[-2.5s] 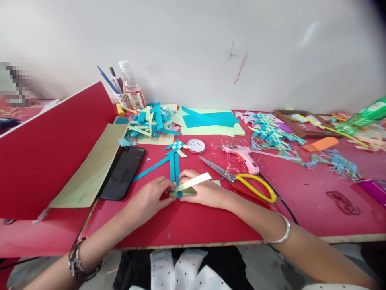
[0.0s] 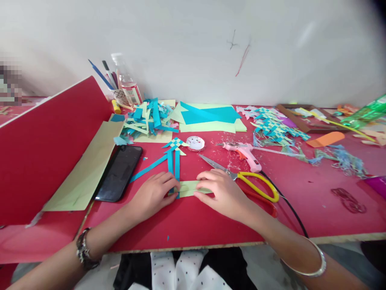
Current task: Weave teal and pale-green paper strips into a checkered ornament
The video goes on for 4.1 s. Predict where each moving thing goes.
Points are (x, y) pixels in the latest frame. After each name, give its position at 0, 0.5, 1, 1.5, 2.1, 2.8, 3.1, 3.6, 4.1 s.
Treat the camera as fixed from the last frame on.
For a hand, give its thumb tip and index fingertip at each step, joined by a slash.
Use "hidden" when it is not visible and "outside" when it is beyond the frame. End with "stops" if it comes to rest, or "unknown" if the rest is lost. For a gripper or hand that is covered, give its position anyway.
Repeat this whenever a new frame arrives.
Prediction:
left hand: (176, 191)/(177, 192) (175, 191)/(184, 184) (175, 192)/(182, 186) (177, 191)/(184, 176) (177, 193)/(180, 184) (176, 194)/(180, 185) stops
right hand: (196, 191)/(197, 190) (196, 194)/(193, 185) (196, 192)/(194, 185) (197, 190)/(194, 181) (197, 186)/(193, 181) (190, 179)/(195, 180) (194, 180)/(198, 183) (194, 176)/(197, 183) (196, 185)/(198, 180)

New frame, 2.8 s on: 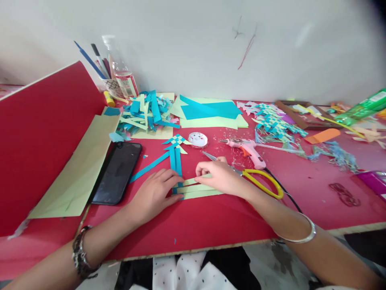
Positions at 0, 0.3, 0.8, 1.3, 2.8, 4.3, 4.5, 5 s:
left hand: (180, 194)/(183, 184) (181, 195)/(183, 184) (180, 194)/(180, 182) (181, 194)/(181, 183) (181, 179)/(183, 179) stops
right hand: (195, 177)/(200, 178) (198, 178)/(203, 181) (200, 174)/(202, 182) (201, 184)/(203, 179) (200, 186)/(203, 187) (208, 178)/(209, 176) (206, 204)/(200, 186) (206, 189)/(196, 187)

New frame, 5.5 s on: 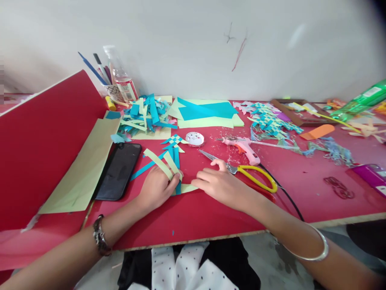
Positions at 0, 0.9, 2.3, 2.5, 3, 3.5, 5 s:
folded teal paper strip: (146, 168) (146, 168) (146, 168) (146, 168) (146, 168) (146, 168) (215, 134)
right hand: (202, 181)/(197, 187) (193, 194)/(191, 190) (193, 189)/(193, 192) (192, 189)/(192, 193) (188, 174)/(185, 179) (183, 172)/(179, 177) (212, 142)/(209, 140)

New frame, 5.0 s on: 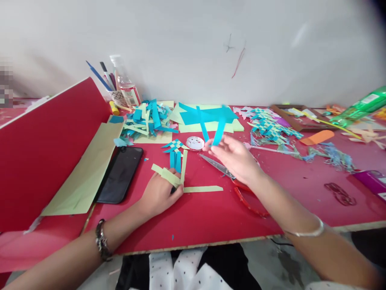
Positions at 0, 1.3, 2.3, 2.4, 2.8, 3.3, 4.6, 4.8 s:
folded teal paper strip: (213, 140) (189, 207) (186, 211) stops
left hand: (181, 184)/(177, 189) (183, 191)/(182, 182) (181, 194)/(183, 183) (180, 194)/(182, 183) (181, 192)/(183, 183) (179, 188)/(182, 182) (181, 187)/(182, 181) (184, 185)/(182, 181)
right hand: (211, 147)/(209, 145) (190, 209)/(185, 213) (198, 194)/(193, 186) (197, 194)/(193, 187) (197, 188)/(194, 190) (195, 184)/(192, 184) (192, 175)/(192, 177) (182, 175)/(183, 177)

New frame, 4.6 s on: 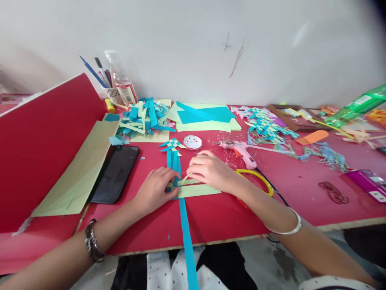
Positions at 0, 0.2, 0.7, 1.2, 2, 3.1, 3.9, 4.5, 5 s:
folded teal paper strip: (183, 209) (183, 209) (183, 209) (183, 209) (183, 209) (183, 209) (186, 214) (187, 189) (182, 171)
left hand: (178, 186)/(180, 180) (181, 184)/(179, 180) (178, 175)/(179, 180) (177, 176)/(180, 179) (181, 188)/(179, 185) (183, 187)/(182, 183) (177, 178)/(181, 181) (176, 176)/(181, 181) (178, 179)/(179, 182)
right hand: (189, 174)/(189, 176) (179, 174)/(180, 176) (194, 201)/(190, 190) (193, 194)/(190, 192) (180, 181)/(180, 185) (188, 183)/(182, 189) (187, 219)/(182, 204) (185, 195)/(187, 199) (184, 187)/(186, 192)

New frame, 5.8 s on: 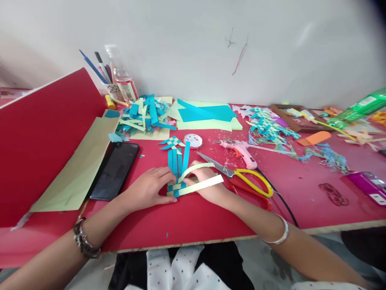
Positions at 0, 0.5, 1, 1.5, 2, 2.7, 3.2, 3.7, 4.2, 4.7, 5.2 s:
left hand: (177, 198)/(174, 186) (176, 194)/(175, 185) (176, 195)/(176, 185) (175, 192)/(176, 186) (173, 193)/(176, 184) (172, 190)/(174, 189) (174, 190)/(177, 183) (174, 189)/(177, 186) (174, 188)/(175, 189) (173, 188)/(173, 191) (175, 198)/(173, 202)
right hand: (184, 180)/(186, 179) (185, 190)/(183, 179) (184, 194)/(182, 184) (200, 182)/(195, 180) (185, 195)/(182, 180) (183, 193)/(182, 183) (186, 192)/(181, 183) (184, 191)/(180, 183) (182, 192)/(181, 184) (183, 188)/(181, 184) (184, 199)/(180, 191)

